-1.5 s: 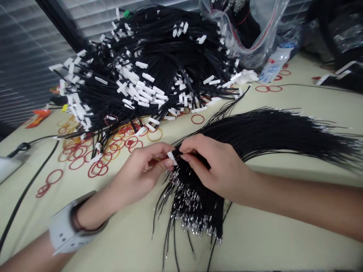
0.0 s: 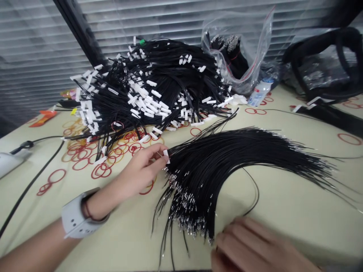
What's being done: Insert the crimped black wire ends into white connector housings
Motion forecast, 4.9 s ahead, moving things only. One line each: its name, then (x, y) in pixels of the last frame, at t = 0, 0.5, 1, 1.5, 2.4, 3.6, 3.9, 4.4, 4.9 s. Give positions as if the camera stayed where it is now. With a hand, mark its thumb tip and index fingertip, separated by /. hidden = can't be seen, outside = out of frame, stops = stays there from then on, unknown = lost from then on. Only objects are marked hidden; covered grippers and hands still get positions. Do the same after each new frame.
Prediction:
white connector housing: (167, 156) (167, 158) (169, 160) (174, 164) (178, 168) (179, 170) stops
crimped black wire: (217, 243) (190, 183) (186, 163) (187, 165) (189, 172) (188, 173) (189, 169) (188, 172) (186, 173)
left hand: (170, 157)/(169, 161) (172, 158)/(173, 162) (174, 160)/(175, 163) (177, 166)/(181, 166) (179, 170)/(182, 167) (183, 172)/(187, 172) (183, 174)/(187, 173) stops
right hand: (227, 241)/(217, 253) (208, 185)/(198, 191) (193, 165)/(188, 168) (193, 165)/(192, 169) (195, 169)/(196, 176) (193, 170)/(191, 175) (197, 170)/(194, 175) (204, 173)/(193, 178) (199, 173)/(190, 179)

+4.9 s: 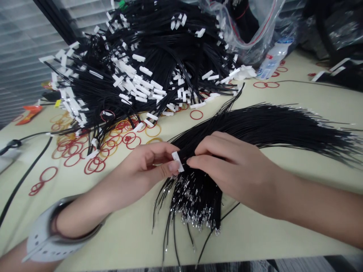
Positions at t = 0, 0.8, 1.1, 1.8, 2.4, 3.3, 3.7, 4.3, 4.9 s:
white connector housing: (178, 162) (161, 138) (161, 143) (167, 148) (170, 151) (170, 151) (171, 153) (174, 156) (177, 161)
crimped black wire: hidden (195, 162) (201, 153) (197, 152) (195, 146) (199, 151) (195, 148) (188, 153) (189, 159)
left hand: (183, 164)/(185, 164) (165, 139)/(165, 137) (168, 139)/(166, 146) (170, 146)/(174, 150) (174, 150)/(178, 150) (173, 148)/(176, 149) (175, 152)/(181, 152) (176, 156)/(183, 155) (180, 161)/(186, 160)
right hand: (201, 161)/(192, 168) (207, 162)/(200, 167) (212, 150)/(208, 159) (207, 151)/(205, 157) (204, 148)/(207, 155) (206, 152)/(211, 161) (204, 149)/(206, 157) (196, 154)/(197, 161) (196, 157)/(198, 166)

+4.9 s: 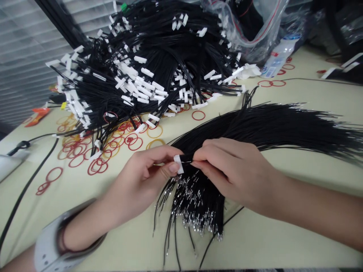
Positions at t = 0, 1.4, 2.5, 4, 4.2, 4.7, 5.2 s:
white connector housing: (179, 164) (179, 162) (181, 166) (173, 155) (172, 154) (174, 156) (179, 159)
crimped black wire: hidden hidden hidden (197, 175) (198, 170) (198, 152) (199, 151)
left hand: (182, 164)/(187, 163) (181, 161)/(187, 161) (185, 162)/(190, 165) (176, 155)/(181, 154) (175, 154)/(180, 154) (177, 155)/(183, 154) (181, 160)/(185, 159)
right hand: (197, 160)/(200, 169) (201, 159)/(198, 164) (202, 161)/(208, 176) (215, 169)/(202, 177) (211, 169)/(207, 176) (205, 149)/(204, 155) (207, 149)/(207, 155)

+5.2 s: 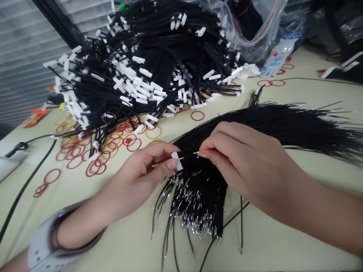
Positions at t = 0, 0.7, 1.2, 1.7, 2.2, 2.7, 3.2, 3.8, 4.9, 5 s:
white connector housing: (177, 161) (178, 161) (180, 163) (180, 166) (184, 179) (185, 193) (182, 186) (181, 176) (184, 180) (184, 180)
crimped black wire: (198, 153) (195, 151) (196, 156) (194, 160) (194, 170) (195, 185) (196, 177) (202, 157) (197, 171) (197, 173)
left hand: (179, 162)/(183, 161) (179, 160)/(185, 161) (181, 163)/(187, 161) (184, 164)/(188, 164) (185, 175)/(190, 179) (187, 189)/(190, 194) (184, 182)/(188, 184) (183, 171)/(189, 174) (185, 177)/(191, 178) (185, 177)/(192, 180)
right hand: (206, 150)/(205, 156) (202, 147)/(199, 155) (212, 156)/(202, 149) (207, 156)/(205, 163) (208, 175)/(219, 197) (213, 188)/(211, 208) (215, 171)/(212, 188) (216, 154)/(212, 163) (214, 175)/(208, 184) unknown

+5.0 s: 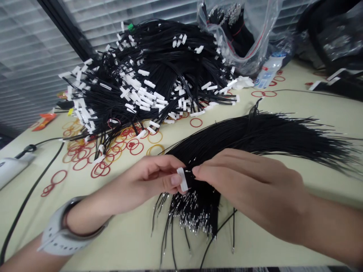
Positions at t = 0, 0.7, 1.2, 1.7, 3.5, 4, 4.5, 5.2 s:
white connector housing: (182, 180) (186, 192) (181, 181) (181, 180) (172, 161) stops
crimped black wire: (193, 174) (193, 187) (195, 176) (199, 172) hidden hidden hidden hidden
crimped black wire: hidden hidden hidden hidden hidden (211, 191) (207, 180) (200, 164)
left hand: (183, 178)/(190, 180) (189, 188)/(194, 193) (184, 177)/(189, 184) (184, 177)/(189, 183) (176, 158)/(180, 160) (175, 157)/(178, 152) (176, 160)/(180, 156) (176, 159)/(180, 155)

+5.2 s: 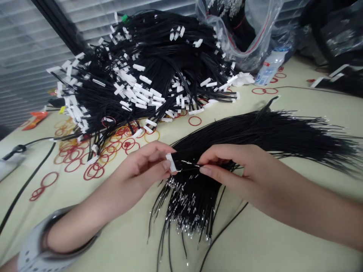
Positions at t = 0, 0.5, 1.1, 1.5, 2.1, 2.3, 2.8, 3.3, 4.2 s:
white connector housing: (171, 163) (173, 165) (173, 166) (173, 168) (175, 170) (176, 171) (176, 170) (177, 171) (178, 174)
crimped black wire: (199, 165) (198, 162) (198, 168) (197, 170) (196, 170) (196, 171) (196, 171) (196, 170) (195, 173)
left hand: (174, 161)/(178, 157) (176, 163)/(182, 157) (175, 164)/(182, 157) (175, 166)/(183, 160) (177, 168)/(186, 162) (177, 169)/(185, 161) (178, 168)/(186, 162) (179, 170)/(189, 161) (180, 173)/(187, 164)
right hand: (205, 166)/(203, 173) (206, 166)/(206, 176) (208, 170)/(209, 180) (207, 170)/(207, 180) (204, 171)/(206, 184) (207, 173)/(207, 184) (207, 173)/(207, 184) (207, 173)/(212, 185) (206, 173)/(202, 183)

